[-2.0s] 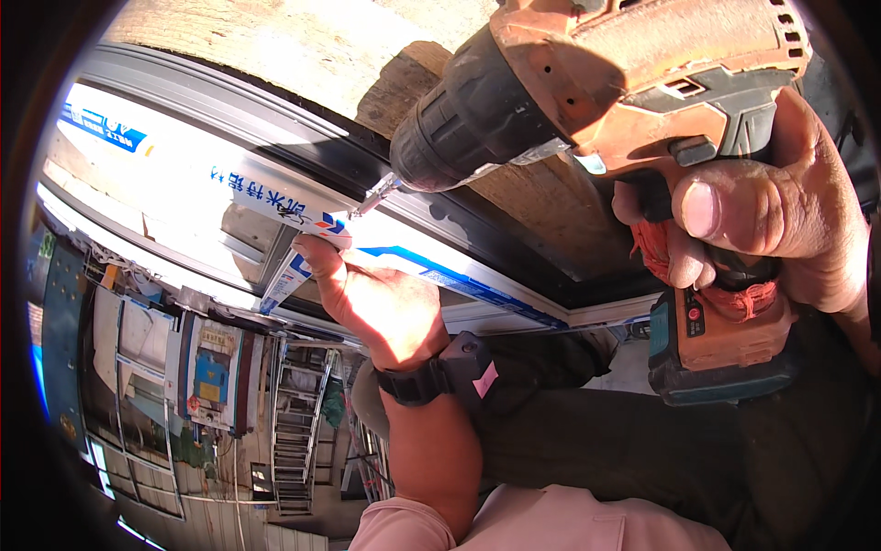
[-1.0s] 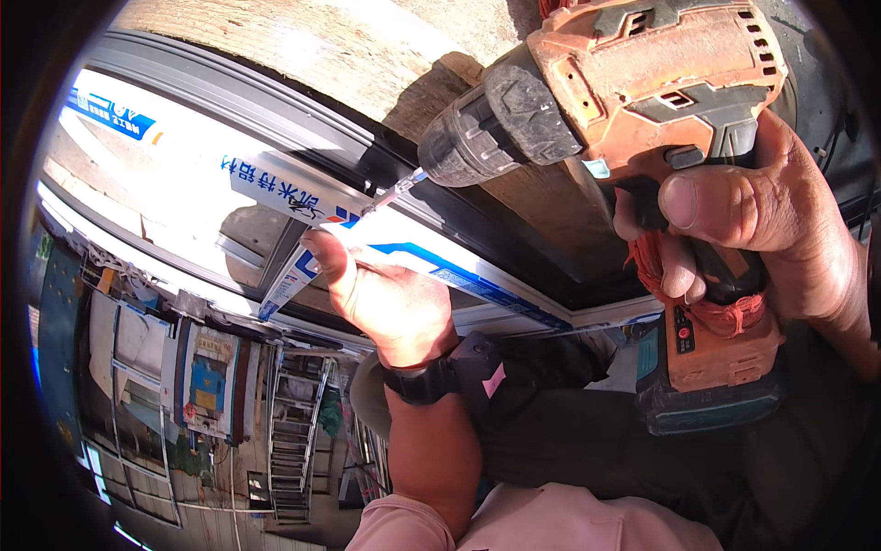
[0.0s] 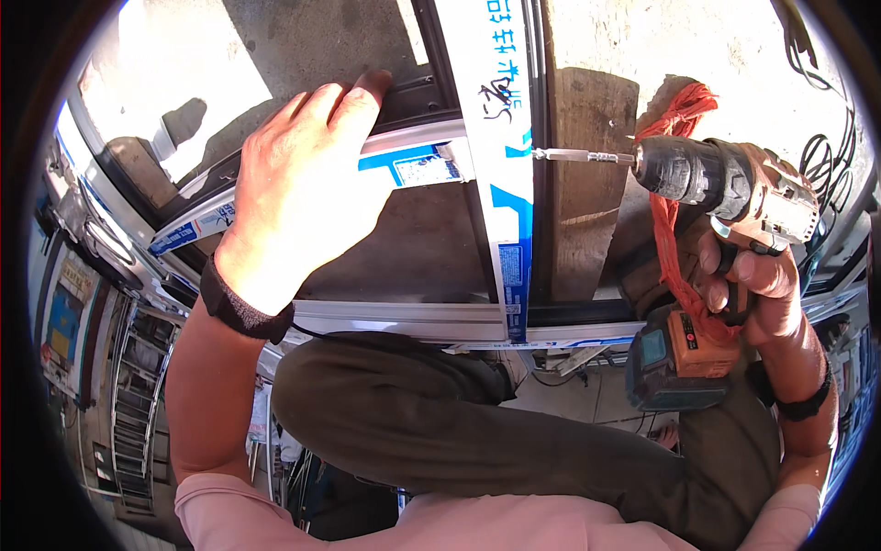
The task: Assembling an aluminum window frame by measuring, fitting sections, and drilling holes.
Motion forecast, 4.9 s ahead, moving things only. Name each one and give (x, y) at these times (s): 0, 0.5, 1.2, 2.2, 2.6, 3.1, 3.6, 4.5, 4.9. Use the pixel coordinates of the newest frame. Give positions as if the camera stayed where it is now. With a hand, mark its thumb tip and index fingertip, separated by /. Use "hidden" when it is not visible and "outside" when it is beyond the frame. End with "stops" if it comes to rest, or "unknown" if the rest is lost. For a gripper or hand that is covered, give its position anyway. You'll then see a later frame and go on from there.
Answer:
left hand: (370, 161)/(372, 86) (356, 161)/(385, 78) (368, 149)/(391, 77) (353, 172)/(377, 80) (358, 175)/(378, 79) (370, 160)/(391, 72) (366, 161)/(394, 80) (361, 174)/(373, 91) (366, 180)/(370, 109)
right hand: (746, 262)/(714, 219) (754, 264)/(728, 226) (762, 256)/(744, 255) (747, 268)/(709, 245) (739, 268)/(706, 254) (754, 277)/(726, 245) (762, 276)/(742, 264) (731, 283)/(700, 242) (718, 296)/(689, 256)

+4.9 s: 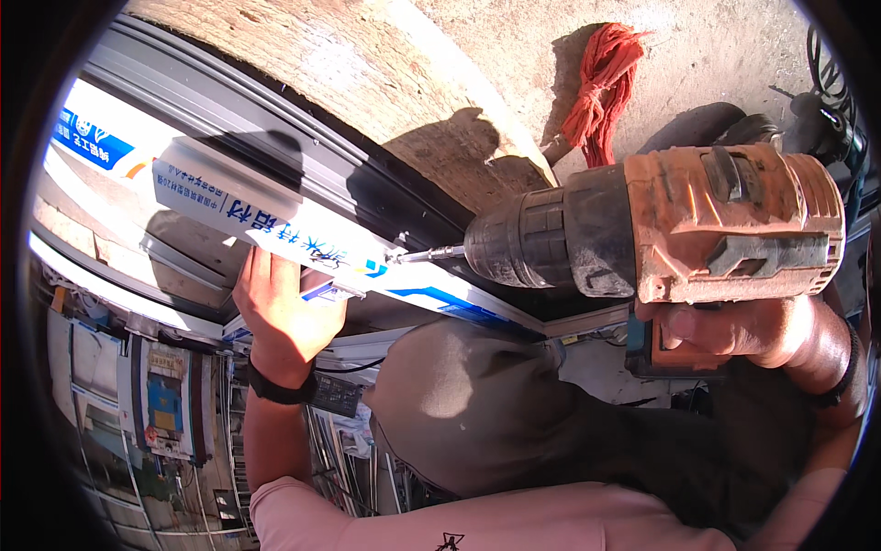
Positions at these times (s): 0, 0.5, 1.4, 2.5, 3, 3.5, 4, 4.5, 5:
orange cordless drill with red cord: (695, 255) (693, 280) (705, 232) (660, 227) (633, 202) (708, 205) (706, 209) (679, 194) (667, 188)
left hand: (334, 276)/(301, 233) (330, 287)/(305, 260) (326, 281)/(298, 219) (322, 285)/(286, 249) (321, 276)/(293, 235) (330, 256)/(295, 205) (322, 259)/(292, 228) (316, 266)/(289, 246) (319, 275)/(291, 249)
right hand: (684, 325)/(651, 267) (664, 307)/(639, 268) (690, 301)/(671, 274) (655, 290)/(631, 189) (679, 286)/(645, 206) (701, 274)/(652, 194) (686, 273)/(644, 206) (664, 270)/(609, 195) (659, 267)/(607, 198)

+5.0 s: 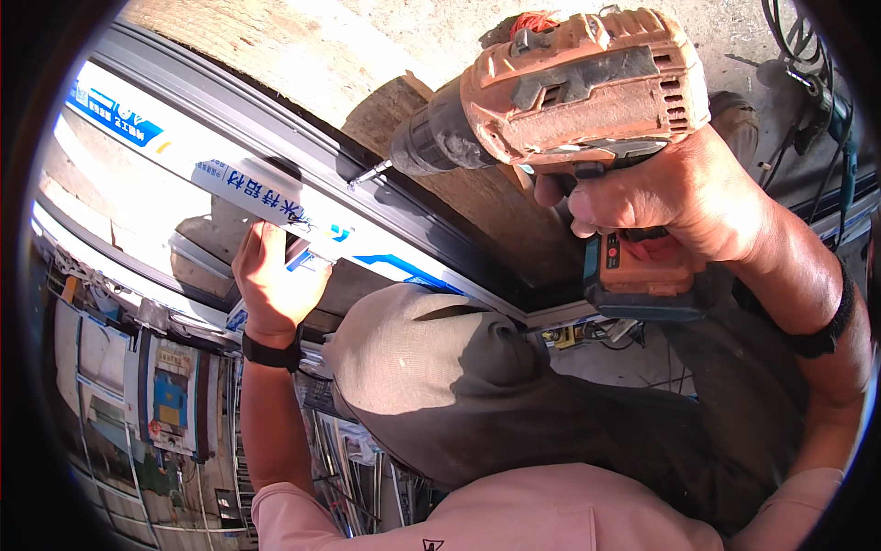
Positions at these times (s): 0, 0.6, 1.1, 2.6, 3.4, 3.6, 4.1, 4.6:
orange cordless drill with red cord: (592, 138) (594, 143) (593, 160) (593, 146) (808, 207) (687, 474) (396, 501) (448, 495)
left hand: (318, 249)/(294, 222) (323, 260)/(295, 217) (325, 263)/(298, 216) (336, 240)/(304, 188) (331, 220)/(279, 176) (313, 357)/(186, 345) (354, 451)/(282, 479) (387, 493)/(326, 484)
right hand: (590, 209)/(540, 154) (591, 219)/(541, 157) (586, 215)/(543, 173) (596, 171)/(565, 144) (780, 245)/(731, 131) (649, 475)/(614, 410) (447, 486)/(394, 489) (502, 456)/(446, 462)

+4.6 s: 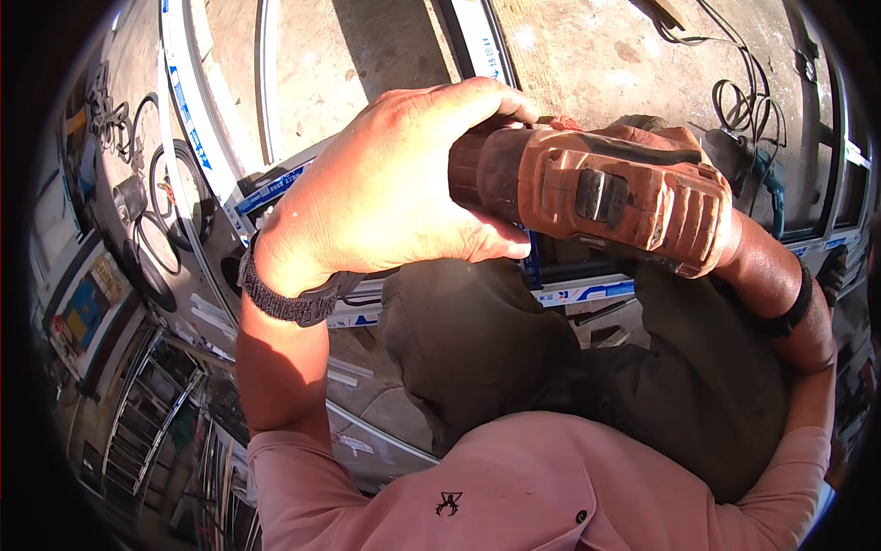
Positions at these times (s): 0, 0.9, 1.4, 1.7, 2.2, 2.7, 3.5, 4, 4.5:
orange cordless drill with red cord: (599, 193) (634, 199) (626, 193) (623, 215) (677, 148) (640, 137) (635, 150) (635, 140) (636, 138)
left hand: (506, 240)/(527, 129) (541, 218)/(585, 119) (537, 203)/(567, 132) (536, 231)/(553, 136) (422, 145)/(404, 96) (406, 149)/(404, 119) (397, 156)/(395, 120) (395, 159)/(395, 123) (414, 155)/(416, 106)
right hand: (600, 238)/(584, 191) (617, 226)/(599, 171) (626, 227)/(619, 189) (624, 249)/(609, 184) (676, 149)/(654, 138) (647, 152)/(622, 142) (640, 170)/(611, 146) (645, 151)/(616, 153) (653, 140)/(631, 154)

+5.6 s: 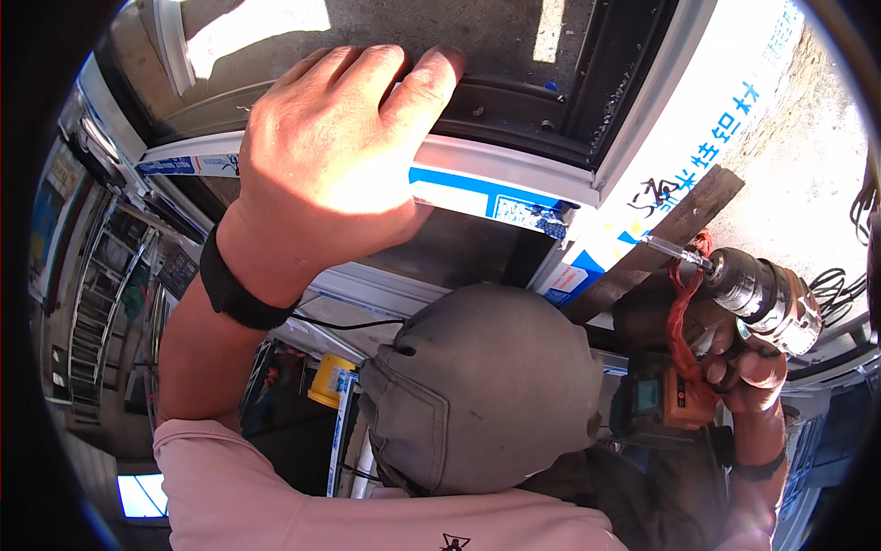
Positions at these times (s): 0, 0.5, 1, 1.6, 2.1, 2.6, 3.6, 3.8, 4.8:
orange cordless drill with red cord: (730, 331) (735, 330) (732, 330) (745, 329) (745, 339) (740, 332) outside outside outside
left hand: (401, 148)/(452, 61) (409, 146)/(455, 63) (424, 147)/(456, 60) (418, 150)/(437, 54) (430, 145)/(454, 9) (444, 138)/(437, 35) outside outside outside
right hand: (751, 362)/(730, 309) (756, 362)/(735, 310) (745, 360)/(731, 304) (739, 353)/(728, 313) (743, 355)/(733, 305) (739, 344)/(732, 291) outside outside (530, 527)/outside

